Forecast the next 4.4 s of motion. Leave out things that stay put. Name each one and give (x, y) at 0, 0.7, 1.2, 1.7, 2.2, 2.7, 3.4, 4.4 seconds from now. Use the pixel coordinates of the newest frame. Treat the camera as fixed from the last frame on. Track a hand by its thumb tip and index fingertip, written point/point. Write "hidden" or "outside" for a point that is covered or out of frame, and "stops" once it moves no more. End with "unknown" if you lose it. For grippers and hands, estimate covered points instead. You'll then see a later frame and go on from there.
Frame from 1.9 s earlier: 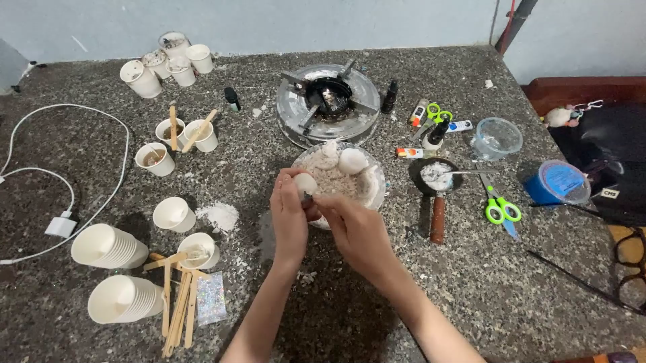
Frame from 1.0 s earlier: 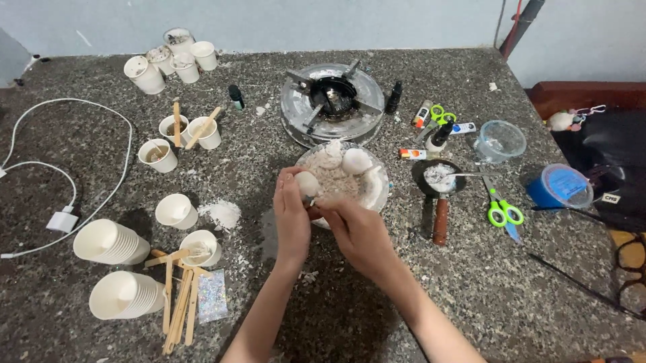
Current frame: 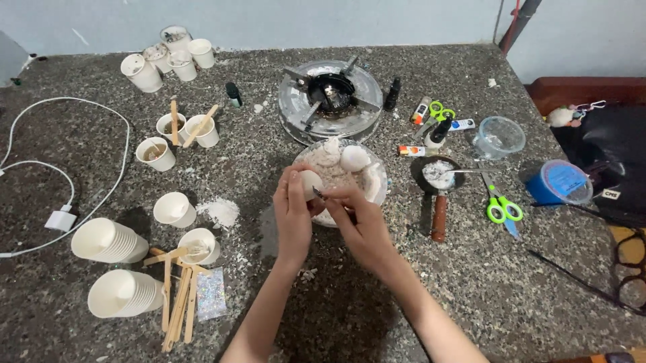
small metal craft knife: (319, 193) (324, 191) (316, 197) (308, 202) (308, 198) (312, 204) (309, 205) (314, 202)
left hand: (292, 170)/(317, 174) (285, 171)/(312, 172) (293, 168)/(309, 165) (280, 171)/(312, 176) (277, 173)/(312, 183) (278, 176)/(308, 180) (270, 179)/(303, 184) (275, 180)/(307, 190)
right hand: (332, 200)/(322, 193) (335, 200)/(331, 194) (330, 200)/(318, 195) (324, 205)/(314, 199) (325, 209)/(314, 203) (321, 209)/(314, 204) (323, 208)/(311, 207) (327, 206)/(315, 206)

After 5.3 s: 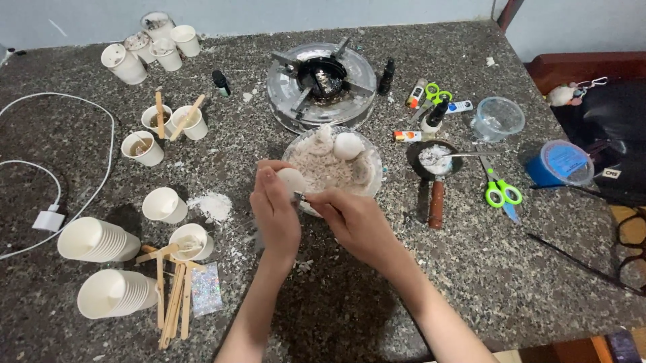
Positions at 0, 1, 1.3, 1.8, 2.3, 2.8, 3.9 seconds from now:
smooth white round wax piece: (291, 183) (294, 186) (296, 188) (292, 186) (295, 186) (291, 185) (301, 156)
small metal craft knife: (300, 197) (304, 198) (304, 199) (302, 202) (310, 189) (299, 205) (306, 178)
left hand: (260, 172)/(295, 177) (261, 172)/(295, 180) (266, 176)/(302, 183) (264, 175)/(298, 181) (264, 174)/(297, 181) (260, 174)/(292, 181) (276, 143)/(307, 152)
right hand: (318, 200)/(306, 199) (319, 199)/(308, 201) (329, 193)/(323, 190) (317, 203)/(306, 205) (321, 194)/(311, 194) (313, 205)/(305, 209) (319, 181)/(312, 179)

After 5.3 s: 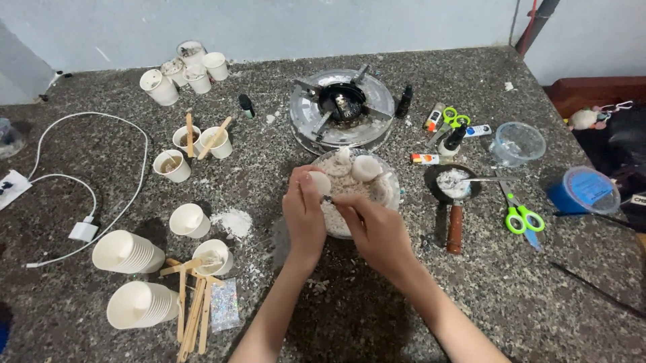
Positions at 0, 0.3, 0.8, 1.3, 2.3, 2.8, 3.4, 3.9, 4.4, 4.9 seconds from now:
smooth white round wax piece: (318, 185) (317, 190) (317, 191) (319, 193) (325, 196) (322, 194) (323, 197) (328, 199) (329, 193) (331, 192)
small metal craft knife: (329, 200) (323, 205) (326, 208) (335, 198) (351, 197) (335, 208) (333, 208) (335, 208) (336, 208) (341, 204)
left hand: (301, 173)/(325, 180) (291, 181)/(325, 181) (287, 182)/(324, 183) (295, 181)/(328, 187) (294, 186)/(332, 192) (296, 182)/(328, 186) (296, 185)/(330, 190) (306, 184)/(337, 190) (307, 184)/(337, 190) (315, 184)/(335, 184)
right hand: (342, 204)/(332, 201) (339, 209)/(331, 207) (341, 211)/(332, 212) (345, 210)/(342, 206) (361, 200)/(356, 203) (347, 212)/(336, 205) (347, 214)/(337, 214) (356, 204)/(351, 206) (350, 211)/(341, 208) (351, 210)/(343, 185)

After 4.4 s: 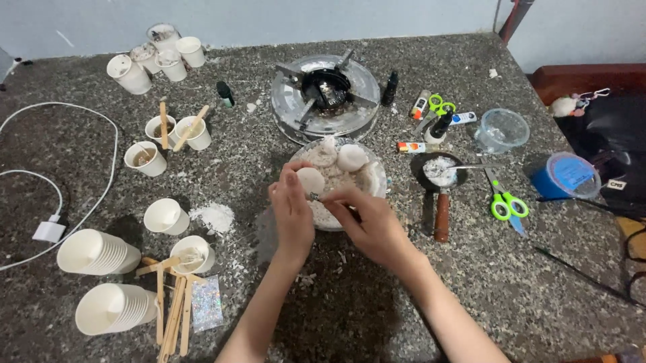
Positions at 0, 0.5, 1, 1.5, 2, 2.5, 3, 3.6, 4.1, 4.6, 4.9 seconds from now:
smooth white round wax piece: (309, 183) (311, 181) (309, 182) (307, 183) (305, 184) (310, 183) (308, 181) (311, 177) (320, 139) (327, 148) (326, 145)
small metal craft knife: (317, 198) (322, 194) (320, 195) (320, 194) (320, 198) (324, 195) (326, 190) (332, 181) (338, 146) (347, 155) (342, 164)
left hand: (286, 173)/(318, 180) (293, 174)/(315, 173) (292, 171)/(315, 174) (289, 173)/(312, 174) (286, 173)/(313, 177) (295, 171)/(320, 183) (307, 173)/(312, 172) (315, 171)/(320, 169) (315, 123)/(323, 126) (315, 128)/(336, 142) (309, 123)/(335, 137)
right hand: (330, 200)/(322, 198) (331, 199)/(323, 174) (330, 199)/(318, 184) (330, 197)/(316, 181) (327, 202)/(311, 179) (329, 198)/(317, 177) (336, 194)/(323, 180) (345, 189)/(333, 181) (345, 155)/(333, 142) (359, 164)/(343, 151) (355, 171)/(338, 151)

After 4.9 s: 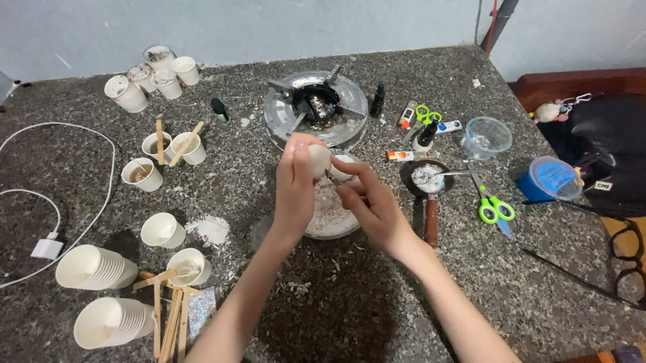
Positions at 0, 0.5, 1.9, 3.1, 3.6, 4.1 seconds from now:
smooth white round wax piece: (317, 160) (320, 163) hidden (336, 215) stops
small metal craft knife: (333, 177) (339, 173) (369, 157) (352, 159) (341, 178) (341, 175)
left hand: (300, 140)/(326, 152) (301, 140)/(330, 159) (355, 204)/(360, 180) (312, 143)/(323, 147) (309, 144)/(319, 159) (314, 145)/(321, 164)
right hand: (346, 184)/(329, 165) (353, 180)/(337, 169) (382, 162)/(365, 148) (368, 174)/(353, 149) (350, 185)/(335, 164) (352, 186)/(337, 171)

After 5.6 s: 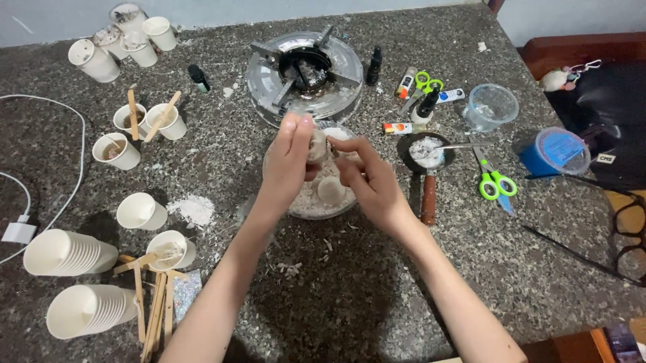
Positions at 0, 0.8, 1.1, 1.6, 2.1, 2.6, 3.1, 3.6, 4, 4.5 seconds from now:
small metal craft knife: (334, 152) (321, 159) (319, 157) (320, 158) (319, 163) (330, 157) (328, 158) (317, 165) (327, 157) (328, 158)
lumpy off-white wax piece: (315, 146) (307, 142) (307, 142) (299, 138) (302, 137) (308, 145) stops
left hand: (309, 109)/(309, 138) (302, 110)/(306, 135) (300, 111)/(306, 137) (278, 106)/(307, 142) (285, 114)/(307, 138) (294, 114)/(311, 135) stops
right hand: (347, 157)/(330, 143) (330, 164)/(318, 144) (330, 167)/(318, 149) (328, 166)/(318, 144) (329, 169)/(318, 134) (338, 159)/(317, 137) (338, 161)/(319, 145) (326, 173)/(312, 145) (338, 162)/(318, 143) (339, 165)/(321, 146)

